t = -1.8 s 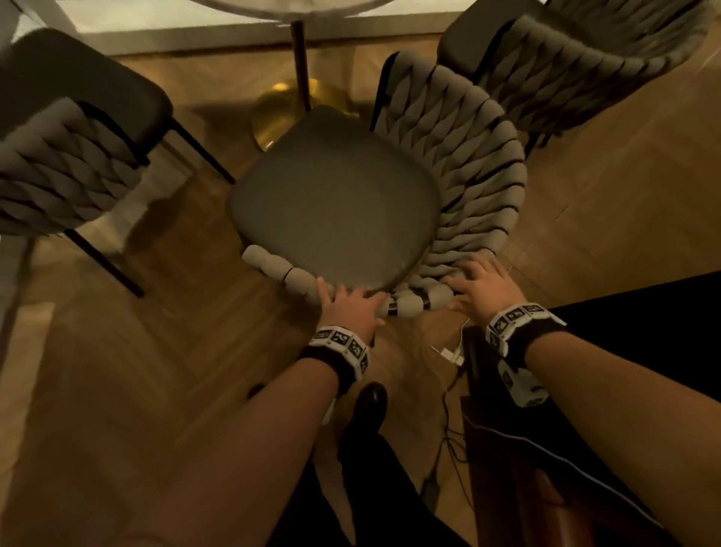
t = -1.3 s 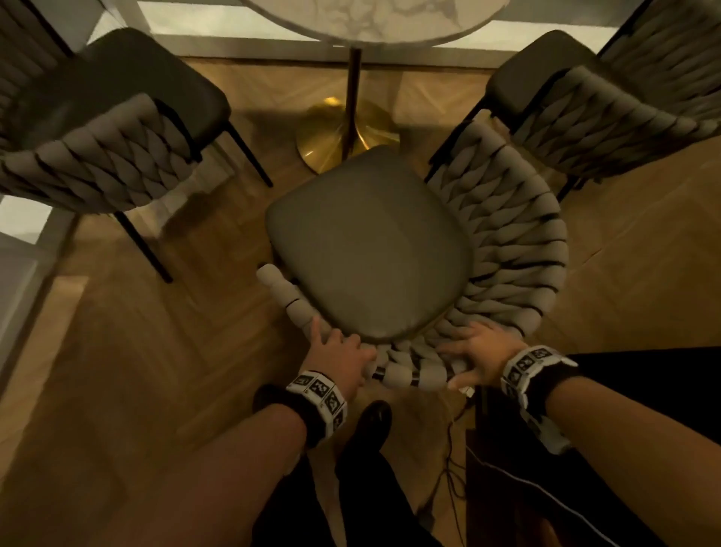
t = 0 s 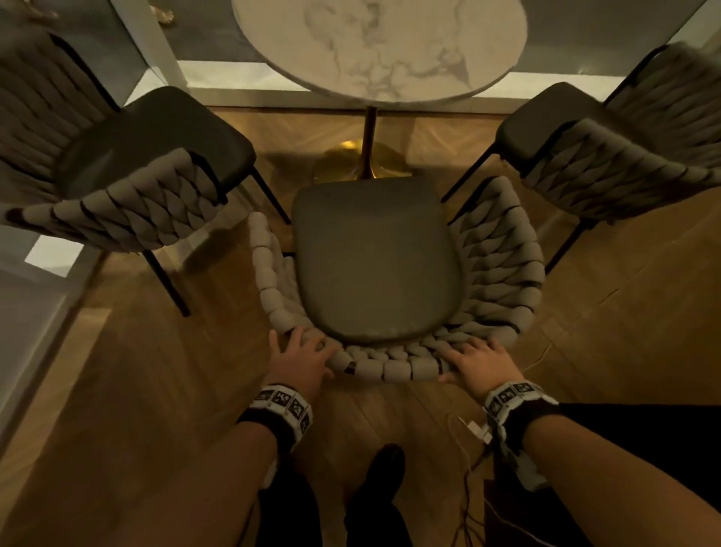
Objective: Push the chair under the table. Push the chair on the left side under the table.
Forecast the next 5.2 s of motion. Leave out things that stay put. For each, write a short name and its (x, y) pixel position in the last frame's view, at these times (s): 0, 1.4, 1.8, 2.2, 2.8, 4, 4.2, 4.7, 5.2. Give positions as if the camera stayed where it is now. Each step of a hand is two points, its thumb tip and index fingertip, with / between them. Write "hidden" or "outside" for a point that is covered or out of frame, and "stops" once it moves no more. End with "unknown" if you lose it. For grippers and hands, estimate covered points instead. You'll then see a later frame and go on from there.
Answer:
gray woven-back chair: (389, 276) (372, 229) (374, 224) stops
gray woven-back chair: (118, 169) (118, 169) (118, 169) (118, 169) (118, 169) (118, 169) (118, 169) (110, 153) (129, 120)
left hand: (331, 367)/(338, 340) (294, 269)/(316, 254) (298, 270)/(316, 249) (285, 273)/(295, 248) unknown
right hand: (437, 373)/(436, 343) (437, 287)/(415, 262) (436, 279)/(418, 254) (420, 270)/(420, 265) unknown

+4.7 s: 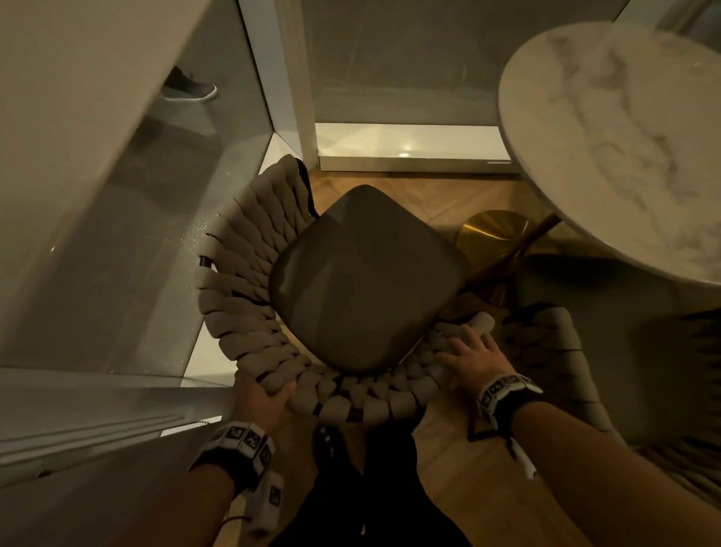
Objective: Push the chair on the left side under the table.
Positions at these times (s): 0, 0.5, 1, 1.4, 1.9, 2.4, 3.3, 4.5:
gray woven-back chair: (338, 293) (354, 256) (353, 251) (369, 238) (382, 221) (378, 201) (386, 185) (378, 204)
left hand: (297, 380)/(258, 364) (290, 310)/(252, 291) (332, 312)/(266, 283) (299, 270)/(258, 227) (355, 284)/(316, 256) (332, 242)/(293, 224) (373, 231)/(366, 213) unknown
right hand: (451, 380)/(433, 351) (440, 331)/(428, 304) (464, 311)/(454, 290) (433, 321)/(431, 302) (467, 295)/(454, 278) (445, 270)/(434, 255) (437, 250)/(428, 234) unknown

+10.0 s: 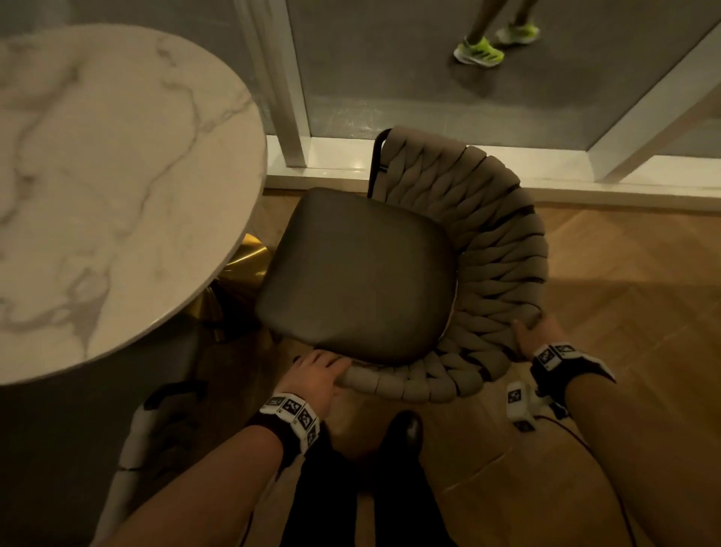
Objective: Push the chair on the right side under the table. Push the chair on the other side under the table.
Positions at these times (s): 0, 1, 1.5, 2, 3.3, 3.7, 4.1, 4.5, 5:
gray woven-back chair: (400, 276) (383, 251) (359, 243) (349, 249) (354, 253) (337, 250) (335, 260) stops
left hand: (339, 383)/(349, 353) (356, 354)/(356, 331) (324, 338)/(326, 316) (304, 354)/(308, 326) (357, 329)/(292, 360) (329, 328)/(267, 358) (316, 345)/(255, 369) (322, 342)/(260, 368) (322, 340)/(263, 364)
right hand: (511, 321)/(533, 318) (488, 329)/(465, 304) (453, 306)/(433, 284) (437, 321)/(418, 295) (457, 210)/(460, 197) (429, 203)/(436, 198) (429, 225)/(432, 200) (434, 217)/(440, 205) (434, 206)/(438, 194)

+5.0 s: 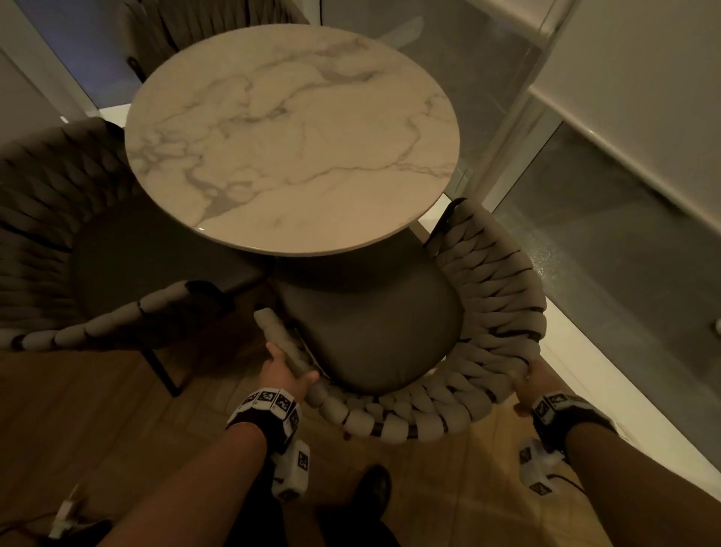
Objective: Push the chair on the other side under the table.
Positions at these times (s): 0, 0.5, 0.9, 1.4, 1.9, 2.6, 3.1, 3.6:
gray woven-back chair: (118, 257) (118, 257) (118, 257) (9, 226) (47, 222) (100, 235) (128, 234) (128, 234)
gray woven-back chair: (397, 324) (416, 321) stops
left hand: (314, 372)/(266, 340) (202, 379)/(205, 373) (17, 352)/(5, 339) outside outside outside outside unknown
right hand: (505, 377)/(520, 372) (424, 344)/(428, 346) (193, 315)/(194, 316) (156, 305)/(157, 286) (156, 292)/(152, 281) (171, 296)/(166, 282) (134, 264)/(139, 269) unknown

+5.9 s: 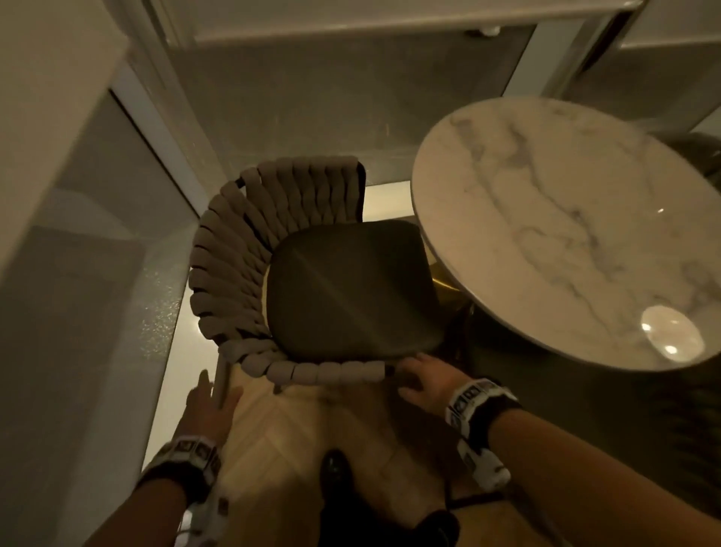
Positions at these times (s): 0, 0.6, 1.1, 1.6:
gray woven-back chair: (321, 280) (324, 271) (350, 267) (349, 268)

